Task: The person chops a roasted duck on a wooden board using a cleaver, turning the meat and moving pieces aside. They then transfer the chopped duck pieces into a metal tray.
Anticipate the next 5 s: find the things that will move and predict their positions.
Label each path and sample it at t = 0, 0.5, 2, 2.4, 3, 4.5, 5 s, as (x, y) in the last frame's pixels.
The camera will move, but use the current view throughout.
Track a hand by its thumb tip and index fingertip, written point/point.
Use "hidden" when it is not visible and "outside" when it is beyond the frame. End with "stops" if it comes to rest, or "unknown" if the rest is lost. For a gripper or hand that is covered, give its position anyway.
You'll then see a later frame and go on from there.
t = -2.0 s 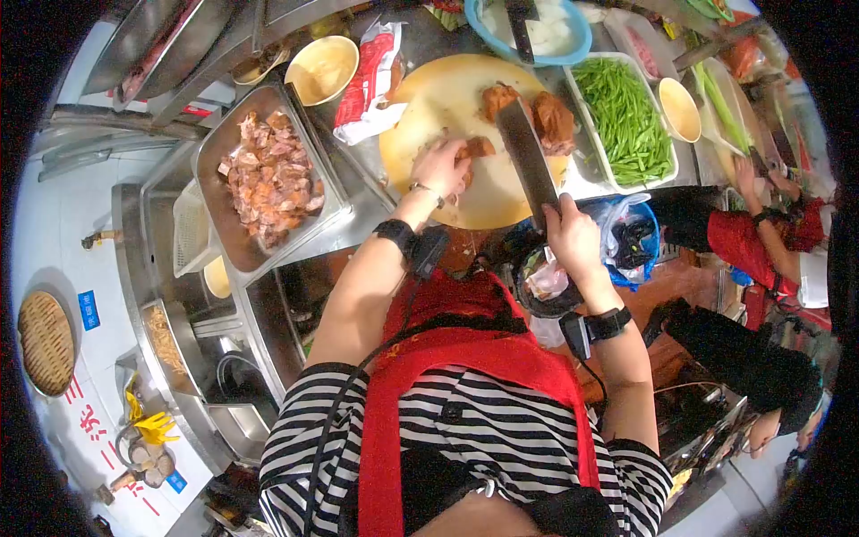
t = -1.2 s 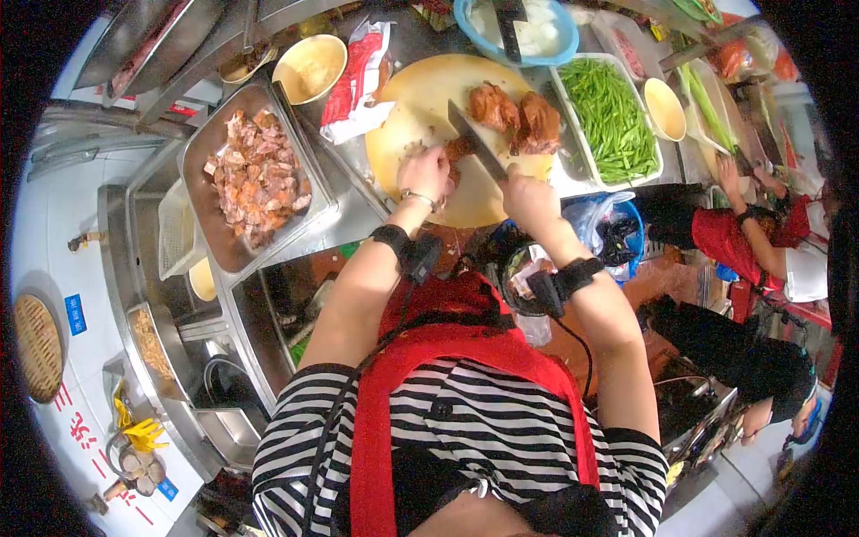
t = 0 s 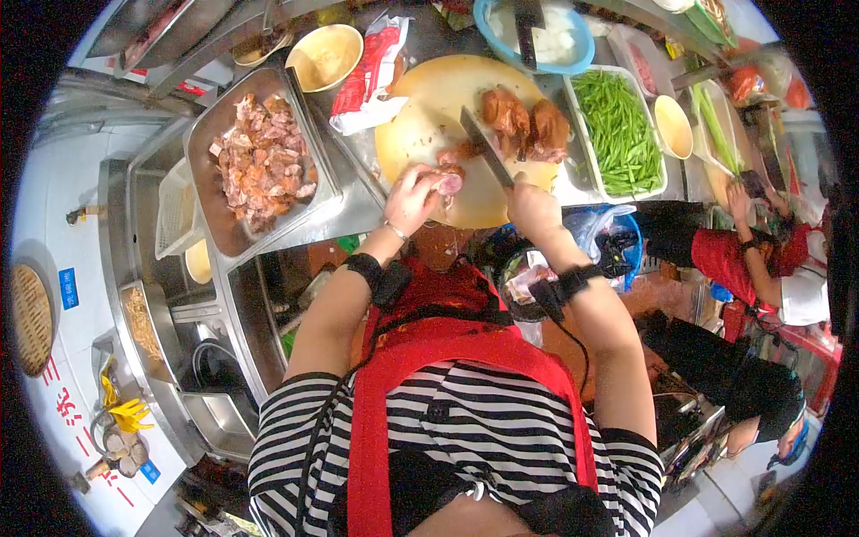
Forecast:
steel cleaver: (487, 149) (485, 135) (472, 149) (522, 175) (517, 193) (530, 186) (481, 117)
small roasted duck piece: (452, 164) (449, 152) (454, 159) (454, 159) (495, 151) hidden hidden
roasted duck leg: (505, 115) (505, 115) (505, 115) (505, 115) (505, 115) (465, 127) (454, 145)
left hand: (436, 193)/(438, 178) (437, 182)/(434, 174) (428, 209)/(416, 201) (448, 184)/(430, 149) (505, 169)/(501, 140) (441, 150)/(441, 139) (419, 171)/(421, 164)
right hand: (511, 189)/(523, 183) (515, 193)/(531, 192) (501, 202)/(518, 199) (542, 226)/(555, 226) (517, 228)/(520, 224) (543, 232)/(555, 234) (509, 164)/(526, 162)

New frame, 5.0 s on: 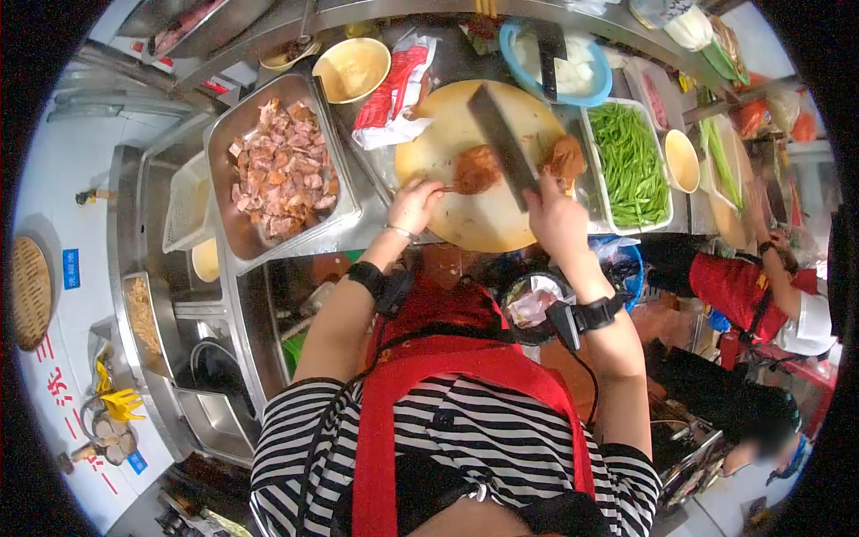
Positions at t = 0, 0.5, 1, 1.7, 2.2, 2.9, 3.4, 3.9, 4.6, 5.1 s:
steel cleaver: (503, 145) (484, 139) (481, 151) (467, 147) (468, 152) (477, 171) (475, 179) (462, 171) (476, 174) (491, 194)
roasted duck leg: (475, 170) (466, 172) (466, 172) (462, 172) (453, 172) (470, 175) stops
left hand: (438, 192)/(440, 185) (441, 191)/(448, 184) (435, 188)/(441, 183) (442, 190)/(443, 186) (439, 182)/(440, 180) (427, 179)/(438, 175) (425, 185)/(430, 181) (442, 207)/(441, 207) (446, 211)/(445, 208) (438, 202)/(431, 199)
right hand: (527, 193)/(543, 192) (508, 177)/(520, 173) (508, 197)/(515, 190) (488, 190)/(505, 183) (493, 190)/(509, 185) (506, 207)/(522, 203) (510, 209)/(522, 203) (491, 210)/(505, 206) (500, 210)/(517, 209) (524, 232)/(532, 227)

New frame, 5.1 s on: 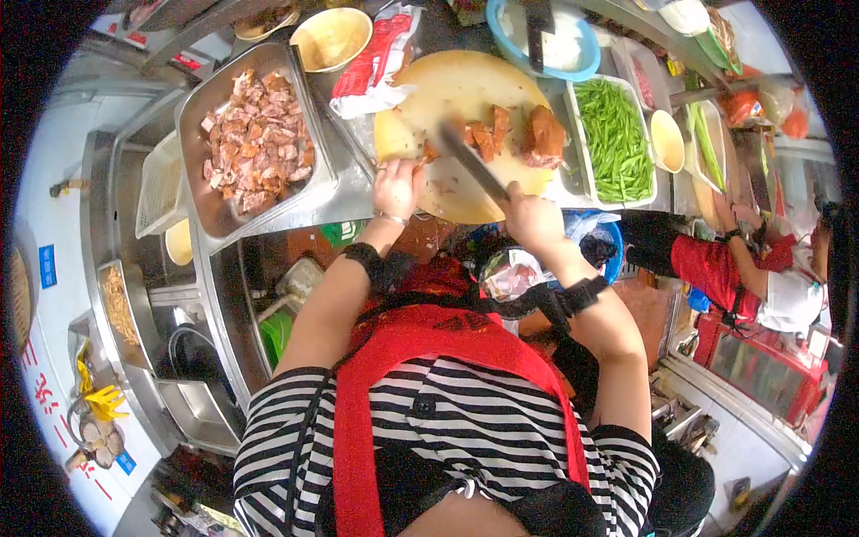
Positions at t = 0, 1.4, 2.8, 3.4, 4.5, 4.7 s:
steel cleaver: (474, 164) (466, 146) (438, 174) (504, 170) (518, 182) (513, 181)
roasted duck leg: (481, 140) (481, 140) (471, 118) (461, 129) (471, 132) (467, 151)
left hand: (418, 172)/(411, 169) (422, 173)/(418, 166) (415, 101)/(411, 89) (421, 147)/(401, 133) (461, 150)/(458, 132) (450, 183)/(451, 163)
right hand: (508, 203)/(516, 198) (493, 188)/(509, 184) (466, 208)/(479, 202) (531, 203)/(543, 202) (530, 226)/(542, 226) (531, 223)/(543, 225)

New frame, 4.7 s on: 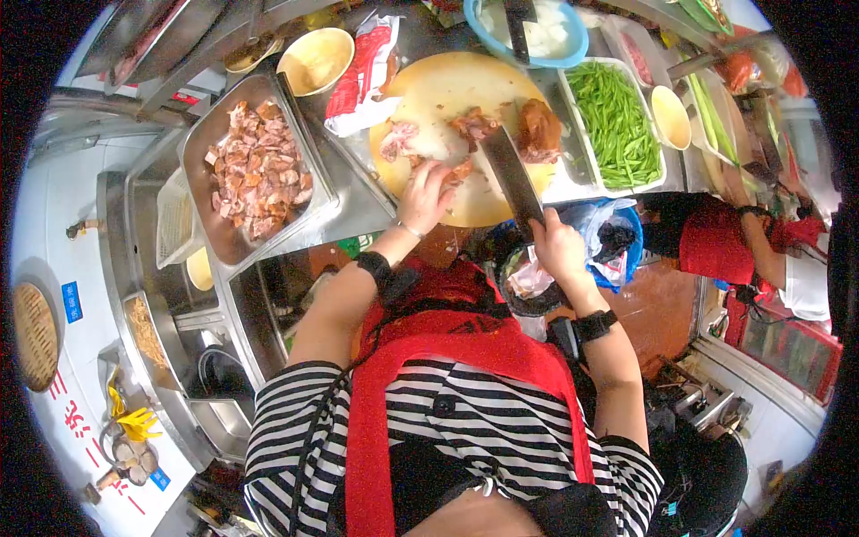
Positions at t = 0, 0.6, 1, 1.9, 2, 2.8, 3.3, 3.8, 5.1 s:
steel cleaver: (511, 180) (483, 151) (476, 146) (453, 143) (457, 137) (458, 133) (470, 121) (445, 133) (490, 175)
roasted duck leg: (458, 156) (449, 164) (457, 146) (451, 149) (450, 149) (457, 144) (444, 149) (444, 149) (478, 136)
left hand: (449, 189)/(447, 169) (436, 174)/(430, 167) (393, 150)/(389, 143) (414, 170)/(411, 164) (417, 169)/(415, 161) (429, 141)/(423, 130) (409, 161)/(396, 154) (402, 170)/(394, 161) (494, 155)/(488, 124)
right hand: (534, 221)/(547, 221) (506, 198)/(523, 196) (502, 189)/(516, 186) (488, 187)/(496, 175) (493, 183)/(504, 171) (480, 178)/(495, 173) (487, 178)/(507, 165) (473, 188)/(493, 160) (489, 206)/(491, 200)

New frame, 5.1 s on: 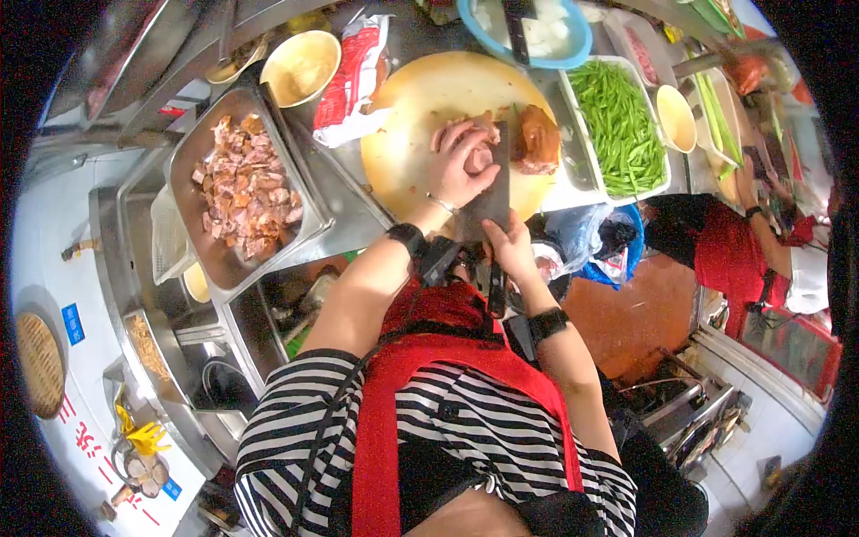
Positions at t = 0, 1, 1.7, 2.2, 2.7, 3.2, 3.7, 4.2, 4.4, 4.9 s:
steel cleaver: (489, 188) (613, 194) (577, 195) (512, 159) (490, 148) (594, 84) (466, 136) (454, 113) (461, 116) (443, 117)
large roasted duck piece: (537, 140) (537, 140) (480, 161) (452, 164) (461, 165) (457, 165) (454, 156) (450, 134) (447, 135) (438, 130)
left hand: (493, 168)/(486, 136) (507, 159)/(500, 143) (462, 178)/(468, 141) (441, 165)/(430, 145) (452, 181)/(436, 162) (405, 211)/(395, 194) (393, 218)/(389, 207) (432, 159)/(414, 144) (411, 142)/(388, 127) (440, 140)/(415, 120)
right hand: (487, 221)/(489, 214) (598, 243)/(602, 238) (589, 252)/(597, 248) (535, 214)/(547, 210) (522, 212)/(535, 210) (575, 178)/(579, 177) (503, 184)/(517, 175) (480, 154)/(495, 148) (492, 166)/(510, 161) (470, 159)/(484, 154)

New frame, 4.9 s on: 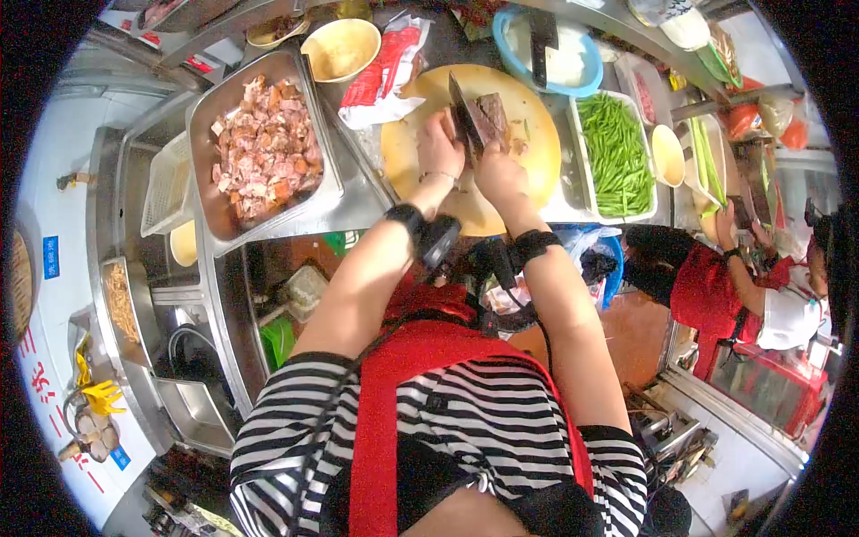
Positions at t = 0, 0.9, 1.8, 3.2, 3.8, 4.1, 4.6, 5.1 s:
steel cleaver: (464, 118) (514, 158) (466, 144) (526, 92) (487, 181) (507, 115) (451, 170) (527, 200)
large roasted duck piece: (458, 129) (480, 164) (476, 157) (451, 157) (448, 153) (448, 159) (451, 156) (462, 171)
left hand: (458, 137)/(440, 116) (463, 183)/(469, 166) (460, 185)/(461, 158) (419, 179)/(416, 164) (443, 166)/(438, 146) (405, 182)/(400, 171) (434, 172)/(429, 153) (466, 188)/(464, 161)
right hand: (482, 159)/(495, 157) (527, 203)/(539, 206) (500, 191)/(504, 181) (522, 161)/(536, 161) (515, 226)/(524, 219) (521, 177)/(538, 182) (492, 216)/(493, 208) (542, 245)/(553, 245)

